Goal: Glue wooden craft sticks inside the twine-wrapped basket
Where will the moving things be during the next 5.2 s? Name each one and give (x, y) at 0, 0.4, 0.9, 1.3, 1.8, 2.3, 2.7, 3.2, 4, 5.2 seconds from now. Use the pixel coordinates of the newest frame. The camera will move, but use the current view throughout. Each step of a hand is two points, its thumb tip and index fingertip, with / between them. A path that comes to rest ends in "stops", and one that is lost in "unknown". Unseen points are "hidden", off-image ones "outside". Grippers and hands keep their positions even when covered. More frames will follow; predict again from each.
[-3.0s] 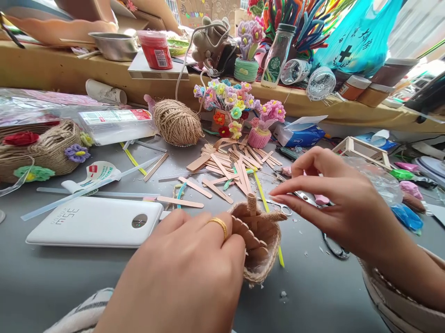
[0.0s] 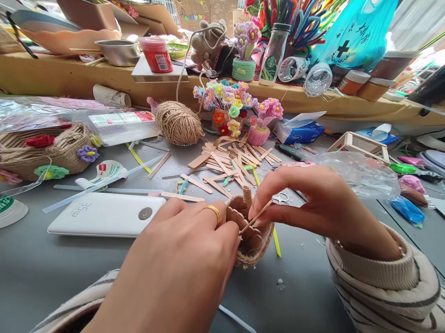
wooden craft stick: (255, 217) (251, 219) (241, 234) hidden hidden hidden hidden hidden hidden hidden
left hand: (224, 237)/(231, 255) (222, 238)/(231, 253) (225, 240)/(230, 254) (225, 239)/(229, 254) (224, 241)/(231, 253) (228, 241)/(236, 250) (231, 240)/(237, 250) (239, 231)/(235, 242) (231, 240)/(232, 247) (246, 236)/(234, 247)
right hand: (257, 218)/(260, 214) (256, 215)/(251, 218) (244, 223)/(242, 232) (245, 228)/(244, 236) (243, 227)/(244, 234) (244, 226)/(246, 236) (247, 221)/(244, 231) (246, 221)/(245, 231) (243, 224)/(243, 234) (245, 220)/(246, 233)

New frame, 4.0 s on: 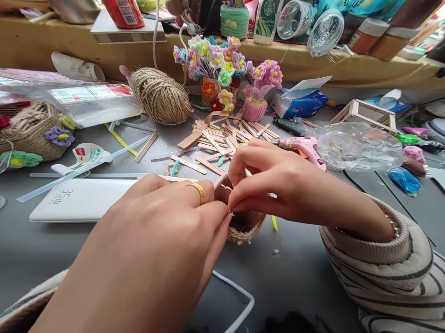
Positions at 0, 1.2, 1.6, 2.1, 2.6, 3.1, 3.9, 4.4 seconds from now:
twine-wrapped basket: (242, 213) (242, 212) (243, 212) (241, 213) (234, 213) (234, 213) (232, 214) (237, 213)
wooden craft stick: hidden hidden hidden hidden (225, 216) (221, 211) (221, 201) hidden
left hand: (220, 220)/(223, 226) (234, 214)/(225, 225) (226, 212)/(221, 231) (223, 218)/(227, 228) (193, 207)/(204, 212) (184, 204)/(205, 204) (213, 198)/(216, 207) (214, 203)/(219, 221)

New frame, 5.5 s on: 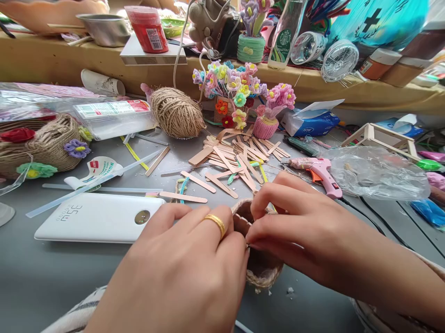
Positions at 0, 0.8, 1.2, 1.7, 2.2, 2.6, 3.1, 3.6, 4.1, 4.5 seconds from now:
twine-wrapped basket: (260, 252) (259, 250) (252, 247) (257, 247) (261, 249) (262, 249) (249, 243) stops
wooden craft stick: hidden hidden (242, 248) (248, 250) (289, 238) (332, 226) (411, 204) (381, 326) (294, 193) (265, 148)
wooden craft stick: hidden hidden hidden hidden hidden hidden (210, 236) (192, 183) (205, 175) (205, 173)
left hand: (225, 248)/(234, 262) (231, 245)/(236, 279) unknown
right hand: (255, 239)/(258, 250) (253, 249)/(263, 254) (254, 246)/(255, 252) (257, 247)/(262, 255) (259, 247)/(261, 255) (258, 242)/(259, 252) unknown

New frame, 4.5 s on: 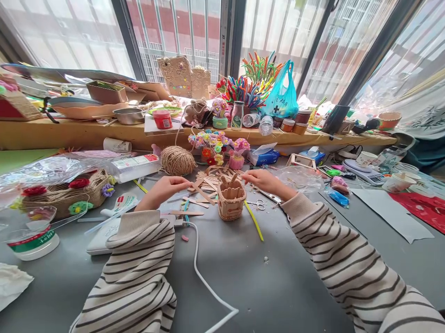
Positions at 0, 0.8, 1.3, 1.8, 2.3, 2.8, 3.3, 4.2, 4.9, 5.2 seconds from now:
twine-wrapped basket: (231, 200) (231, 200) (231, 200) (232, 195) (235, 195) (236, 197) (235, 198) (233, 198) (231, 209) (232, 210)
wooden craft stick: (236, 174) (252, 176) (241, 182) (276, 155) (282, 154) (281, 155) (277, 162) hidden hidden (249, 200)
wooden craft stick: (202, 193) (206, 199) (227, 208) (251, 165) (253, 165) (253, 169) (251, 173) (237, 186) (236, 204) (233, 209)
left hand: (193, 184)/(192, 184) (200, 182)/(197, 189) (223, 184)/(217, 193) (231, 201)/(222, 171) (230, 209)/(231, 171) (230, 212)/(233, 174) (227, 212)/(233, 176) (233, 203)/(224, 171) (232, 216)/(217, 176) (223, 202)/(217, 185)
right hand: (241, 183)/(241, 179) (250, 181)/(251, 184) (221, 194)/(225, 196) (257, 152)/(262, 158) (260, 153)/(263, 156) (258, 155)/(262, 157) (254, 167)/(256, 168) (239, 182)/(240, 182) (242, 197)/(242, 199) (237, 203)/(237, 210)

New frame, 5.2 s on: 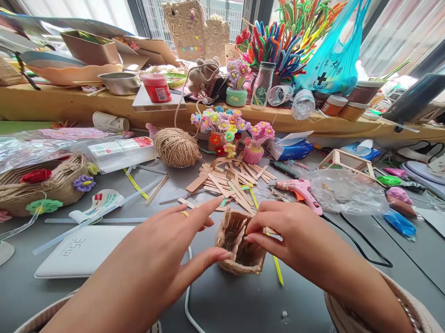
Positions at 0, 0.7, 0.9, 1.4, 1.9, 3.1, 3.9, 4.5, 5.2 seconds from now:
twine-wrapped basket: (241, 244) (244, 247) (244, 249) (248, 251) (248, 251) (255, 249) (252, 245) (251, 244) (246, 254)
left hand: (226, 248)/(221, 202) (230, 224)/(241, 238) (233, 222)/(238, 234) (240, 230)/(242, 237) (236, 235)/(240, 242) (250, 239)/(248, 235) (236, 249)/(245, 247) (240, 257)/(248, 242) (234, 247)/(248, 247)
right hand: (251, 234)/(249, 243) (250, 235)/(251, 243) (255, 235)/(249, 243) (253, 234)/(255, 246) (253, 233)/(256, 249) (251, 230)/(259, 249) (251, 231)/(255, 243) (250, 233)/(256, 245) (254, 228)/(256, 233)

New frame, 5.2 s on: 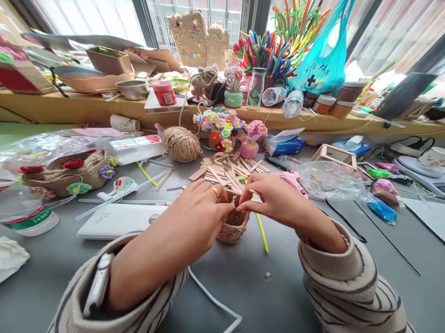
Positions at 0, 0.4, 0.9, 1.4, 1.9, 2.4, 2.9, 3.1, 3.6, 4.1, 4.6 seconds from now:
wooden craft stick: hidden (275, 182) (251, 196) (240, 210) (236, 212) hidden hidden hidden hidden hidden hidden
left hand: (222, 212)/(235, 215) (212, 215)/(232, 220) (210, 215)/(233, 218) (210, 221)/(235, 216) (214, 222)/(235, 215) (212, 223)/(232, 216) (215, 221)/(234, 216) (216, 219)/(235, 214) (216, 221)/(234, 215) (213, 224)/(233, 216) (220, 221)/(237, 215)
right hand: (240, 201)/(242, 207) (281, 149)/(264, 173) (264, 189)/(259, 192) (251, 199)/(243, 201) (242, 208)/(241, 214) (243, 209)/(237, 205) (243, 208)/(241, 208) (244, 208)/(244, 213) (246, 209)/(244, 214) (243, 209)/(236, 204) (247, 210)/(238, 206)

